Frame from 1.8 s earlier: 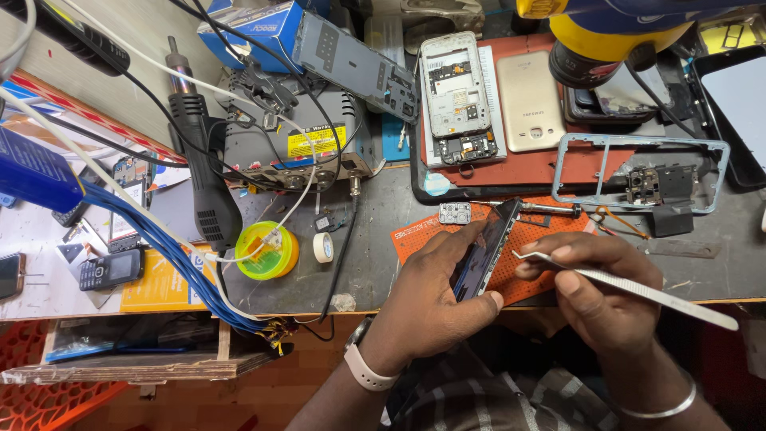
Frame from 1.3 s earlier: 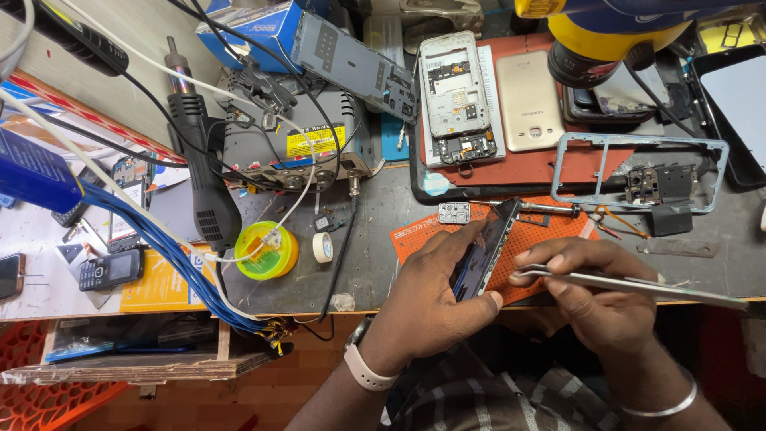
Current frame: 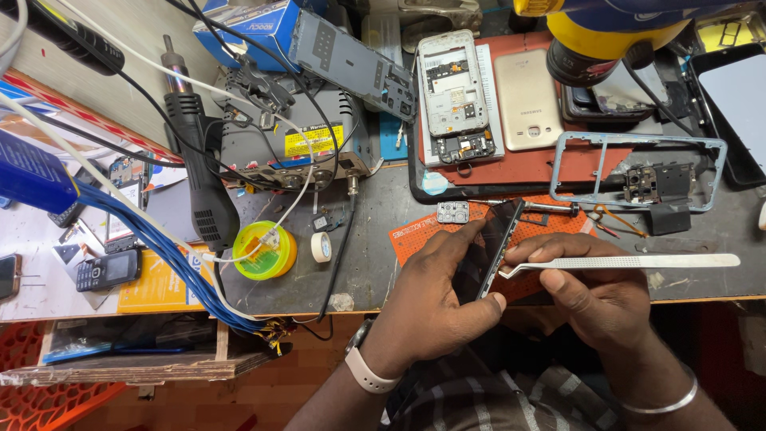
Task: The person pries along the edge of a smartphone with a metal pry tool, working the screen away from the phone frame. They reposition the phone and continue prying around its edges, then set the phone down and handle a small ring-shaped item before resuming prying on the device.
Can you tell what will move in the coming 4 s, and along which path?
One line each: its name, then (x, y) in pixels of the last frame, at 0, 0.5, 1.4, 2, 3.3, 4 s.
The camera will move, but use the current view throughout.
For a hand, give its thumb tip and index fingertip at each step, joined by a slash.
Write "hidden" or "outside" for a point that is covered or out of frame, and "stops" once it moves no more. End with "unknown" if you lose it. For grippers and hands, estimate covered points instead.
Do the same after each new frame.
right hand: (550, 279)/(534, 261) (551, 275)/(534, 258) (551, 275)/(531, 260) (552, 267)/(530, 254) (566, 269)/(551, 246) (555, 271)/(555, 256)

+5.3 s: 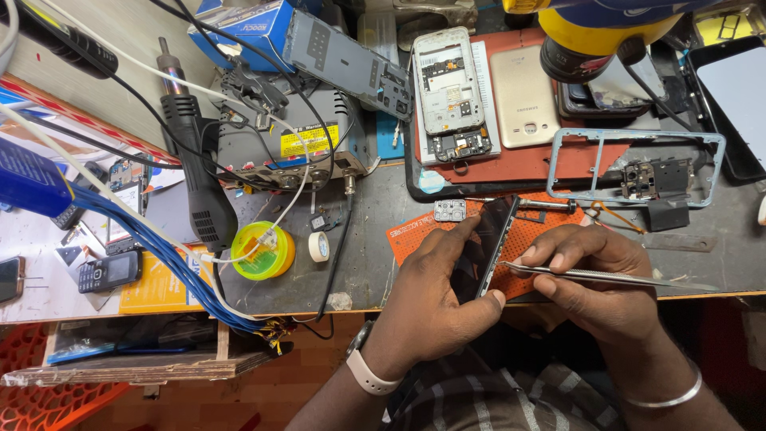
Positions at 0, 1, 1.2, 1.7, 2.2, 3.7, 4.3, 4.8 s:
curved metal tweezers: (610, 278) (611, 277) (611, 277) (613, 278) (626, 260) (619, 247) stops
right hand: (548, 284)/(558, 267) (546, 283)/(555, 268) (544, 281)/(556, 267) (545, 283)/(557, 269) (560, 270)/(569, 250) (546, 262)/(533, 258) stops

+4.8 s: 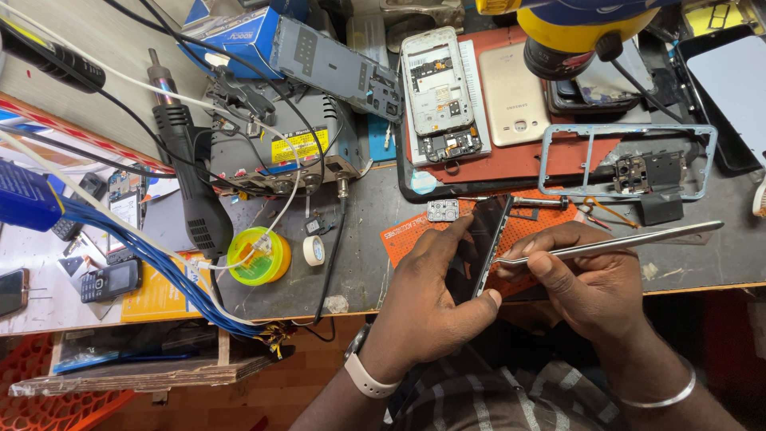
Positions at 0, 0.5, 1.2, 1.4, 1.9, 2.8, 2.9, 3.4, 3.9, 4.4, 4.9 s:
curved metal tweezers: (610, 244) (610, 245) (611, 244) (610, 243) (603, 239) (598, 234) stops
right hand: (539, 259)/(529, 254) (538, 261)/(530, 254) (542, 261)/(532, 253) (539, 260)/(529, 255) (544, 256)/(529, 251) (555, 244)/(533, 252) stops

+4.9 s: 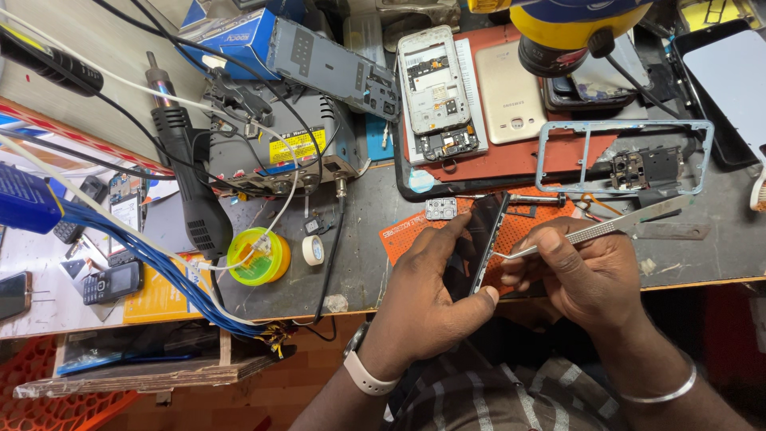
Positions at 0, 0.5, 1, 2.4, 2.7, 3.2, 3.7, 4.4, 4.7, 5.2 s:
black smartphone with exposed back: (478, 245) (477, 246) (477, 245) (474, 244) (473, 244) (473, 243) (462, 244) stops
curved metal tweezers: (596, 230) (597, 235) (601, 237) (602, 240) (605, 250) (600, 256) (612, 256) (587, 303) (598, 313) (588, 319)
left hand: (487, 299)/(462, 214) (487, 298)/(460, 216) (488, 300)/(461, 218) (486, 295)/(463, 210) (484, 296)/(461, 214) (482, 292)/(462, 212) (467, 287)/(466, 213) stops
right hand: (552, 237)/(526, 253) (550, 243)/(524, 257) (551, 248)/(529, 249) (555, 251)/(530, 242) (553, 253)/(534, 241) (551, 258)/(532, 246) (557, 255)/(553, 238) (545, 290)/(545, 268) (559, 305)/(557, 281) (554, 315)/(544, 289)

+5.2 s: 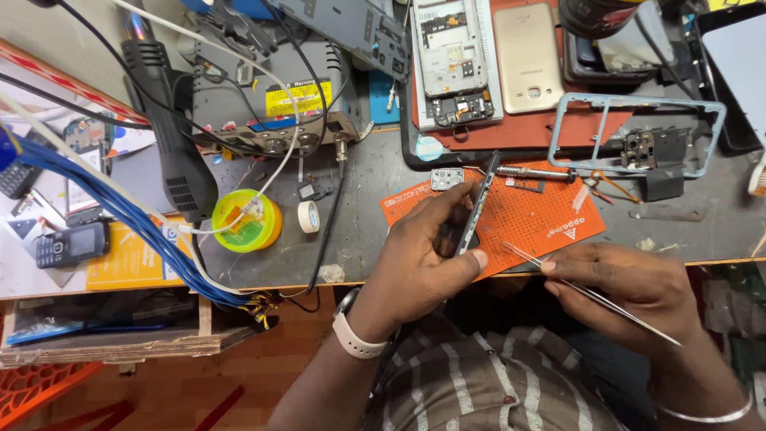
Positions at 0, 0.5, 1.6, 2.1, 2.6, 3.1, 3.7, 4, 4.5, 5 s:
curved metal tweezers: (591, 295) (587, 292) (585, 286) (584, 287) (586, 287) (597, 278) (630, 242) (633, 243) (621, 226) (624, 224)
right hand: (556, 290)/(549, 265) (548, 287)/(544, 260) (550, 283)/(549, 258) (547, 284)/(544, 256) (549, 283)/(547, 259) (561, 274)/(559, 255) (596, 240)/(583, 221) (595, 245)/(584, 219) (582, 233)/(573, 208) (585, 226)/(581, 204)

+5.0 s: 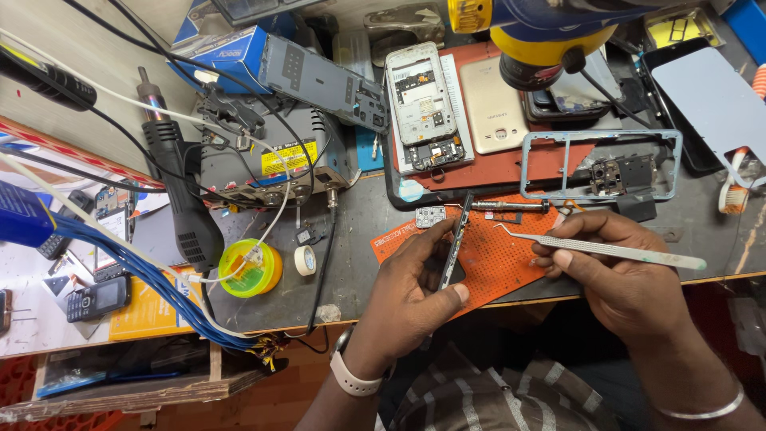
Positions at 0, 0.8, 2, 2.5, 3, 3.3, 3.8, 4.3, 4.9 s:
black smartphone with exposed back: (454, 254) (449, 250) (431, 266) (432, 275) (434, 274) (435, 275) (438, 277) (433, 269) (436, 271)
curved metal tweezers: (600, 249) (579, 287) (578, 231) (578, 230) (576, 232) (577, 231) (582, 232) (581, 241) (583, 248)
left hand: (459, 292)/(454, 222) (461, 286)/(442, 218) (434, 266)/(456, 204) (438, 286)/(473, 221) (441, 289)/(470, 222) (442, 287)/(471, 219) (446, 298)/(473, 223) (444, 281)/(459, 208) (450, 289)/(462, 211)
right hand: (564, 253)/(558, 233) (547, 283)/(540, 260) (549, 238)/(533, 219) (547, 237)/(532, 214) (544, 238)/(529, 215) (546, 237)/(531, 214) (559, 233)/(539, 215) (538, 249)/(536, 227) (548, 250)/(537, 231)

